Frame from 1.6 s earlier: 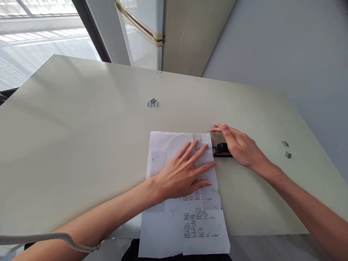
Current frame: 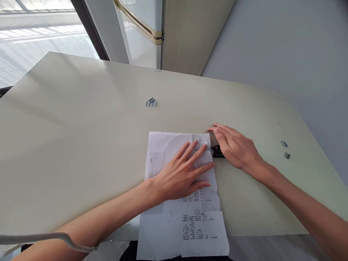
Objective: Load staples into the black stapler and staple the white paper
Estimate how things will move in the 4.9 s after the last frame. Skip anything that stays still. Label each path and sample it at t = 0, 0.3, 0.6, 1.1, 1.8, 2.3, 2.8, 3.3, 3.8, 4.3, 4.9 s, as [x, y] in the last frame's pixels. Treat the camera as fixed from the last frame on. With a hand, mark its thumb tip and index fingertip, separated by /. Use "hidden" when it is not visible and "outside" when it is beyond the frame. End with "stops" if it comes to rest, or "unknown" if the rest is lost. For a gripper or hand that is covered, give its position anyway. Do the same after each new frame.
black stapler: [219, 152] [213, 152] [213, 150] [227, 148] [224, 127] [225, 128] [224, 130] [224, 141] [224, 141] [223, 140] [228, 135]
white printed paper: [182, 195] [181, 194] [181, 191] [176, 187] [173, 178] [173, 172] [173, 172] [162, 175] [160, 178] [155, 180] [157, 180]
short strip of staples: hidden hidden hidden hidden hidden hidden hidden hidden hidden [194, 145] [198, 133]
left hand: [210, 186]/[215, 164] [210, 186]/[214, 164] [209, 183]/[215, 163] [206, 181]/[212, 161] [175, 131]/[174, 125] [169, 129]/[166, 126] [170, 129]/[165, 129] [169, 127]/[166, 122] [205, 150]/[200, 140] [195, 152]/[189, 138] [194, 142]/[191, 133]
right hand: [218, 131]/[207, 132] [213, 133]/[206, 127] [214, 130]/[206, 126] [238, 143]/[222, 141] [223, 131]/[225, 125] [225, 131]/[225, 126] [226, 132]/[224, 128] [228, 144]/[224, 139] [243, 129]/[230, 129] [242, 130]/[228, 133] [233, 137]/[227, 134]

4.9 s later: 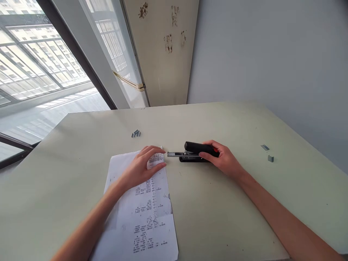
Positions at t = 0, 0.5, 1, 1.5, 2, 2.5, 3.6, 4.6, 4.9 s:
black stapler: [198, 152] [202, 142] [217, 131] [209, 136] [198, 150] [190, 164] [198, 155] [192, 156] [193, 154]
white printed paper: [138, 203] [156, 194] [195, 180] [229, 167] [232, 171] stops
short strip of staples: [172, 154] hidden hidden hidden hidden hidden hidden hidden [161, 159]
left hand: [165, 163]/[165, 155] [167, 182]/[170, 154] unknown
right hand: [199, 153]/[200, 150] [206, 142]/[205, 141] [222, 131]/[222, 130] [216, 136]/[215, 135] [204, 149]/[200, 148] [192, 155]/[185, 157] [198, 149]/[193, 147] [193, 157]/[191, 148] [193, 156]/[192, 147]

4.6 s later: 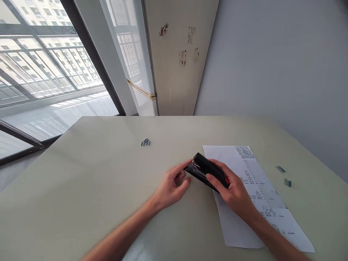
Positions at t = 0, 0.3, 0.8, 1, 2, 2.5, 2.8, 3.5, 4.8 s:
black stapler: [206, 172] [207, 170] [204, 171] [205, 170] [166, 150] [142, 154] [147, 149] stops
short strip of staples: hidden [173, 172] hidden hidden [168, 173] [169, 171] [170, 171] [191, 172] [271, 164]
left hand: [188, 180]/[193, 162] [186, 170]/[187, 162] [181, 167]/[183, 166] [177, 163]/[179, 163] [169, 162]/[171, 162] [164, 154]/[173, 158] [164, 153]/[176, 158] [171, 152]/[183, 159] [183, 164]/[187, 167]
right hand: [208, 174]/[205, 163] [209, 173]/[206, 162] [206, 175]/[203, 164] [206, 174]/[203, 164] [167, 154]/[164, 146] [145, 154]/[138, 148] [173, 169]/[163, 166] [196, 174]/[187, 170] [225, 162]/[220, 152]

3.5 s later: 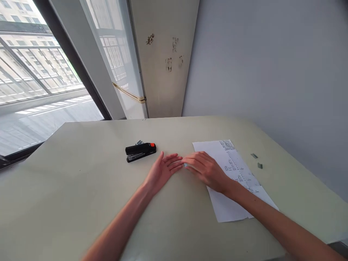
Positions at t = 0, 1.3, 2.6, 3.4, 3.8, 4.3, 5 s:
short strip of staples: [186, 165] [249, 153] stops
short strip of staples: [139, 142] [139, 142] hidden hidden [166, 135] [181, 175] [175, 180]
left hand: [166, 151]/[177, 156] [179, 158]/[182, 162] [141, 141]/[135, 142] [141, 129]/[134, 133] [166, 133]/[168, 135] [180, 178]/[183, 175] [175, 180]/[174, 180]
right hand: [190, 166]/[182, 164] [213, 155]/[208, 148] [210, 156]/[205, 149] stops

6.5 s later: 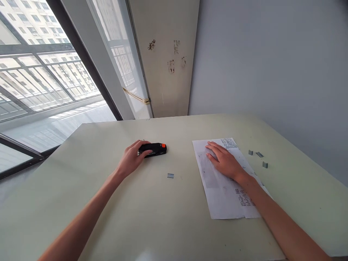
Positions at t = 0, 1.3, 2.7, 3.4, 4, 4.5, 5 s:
black stapler: [152, 149] [179, 182] [176, 182] [176, 181] [180, 179] stops
short strip of staples: [170, 175] [170, 175] [170, 175] [170, 175] [170, 175] [157, 171] [154, 168]
left hand: [151, 149]/[150, 145] [160, 169]/[166, 171] [140, 161]/[142, 164] [168, 191]/[163, 189] [157, 186]/[154, 187] [153, 171]/[152, 170] [152, 167]/[152, 171]
right hand: [208, 154]/[204, 148] [202, 161]/[197, 160] [194, 175]/[186, 176] [189, 185]/[185, 177] [192, 183]/[191, 178] stops

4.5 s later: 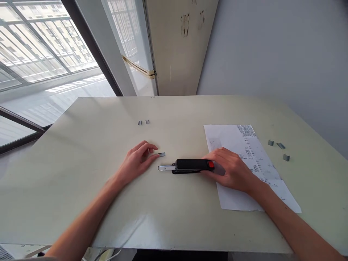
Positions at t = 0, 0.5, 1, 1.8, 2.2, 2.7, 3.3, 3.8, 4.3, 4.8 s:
black stapler: [193, 166] [193, 166] [192, 165] [191, 166] [191, 165] [190, 165] [190, 166] [188, 176] [186, 180] [186, 179]
short strip of staples: [162, 154] [158, 151] [160, 152] [163, 166] [163, 168] [163, 168] [164, 171] [170, 185] hidden hidden
left hand: [158, 155]/[157, 153] [156, 151]/[157, 154] [159, 154]/[161, 153] [161, 170]/[165, 167] [161, 170]/[165, 168] [161, 170]/[165, 167] [159, 176]/[165, 171] [171, 190]/[173, 185] [175, 189]/[180, 179] [174, 186]/[178, 180]
right hand: [204, 170]/[203, 164] [204, 170]/[202, 164] [203, 169]/[202, 164] [203, 170]/[202, 164] [203, 170]/[201, 164] [203, 170]/[202, 164] [204, 170]/[199, 164] [203, 176]/[194, 169] [200, 180]/[191, 173] [199, 178]/[191, 173]

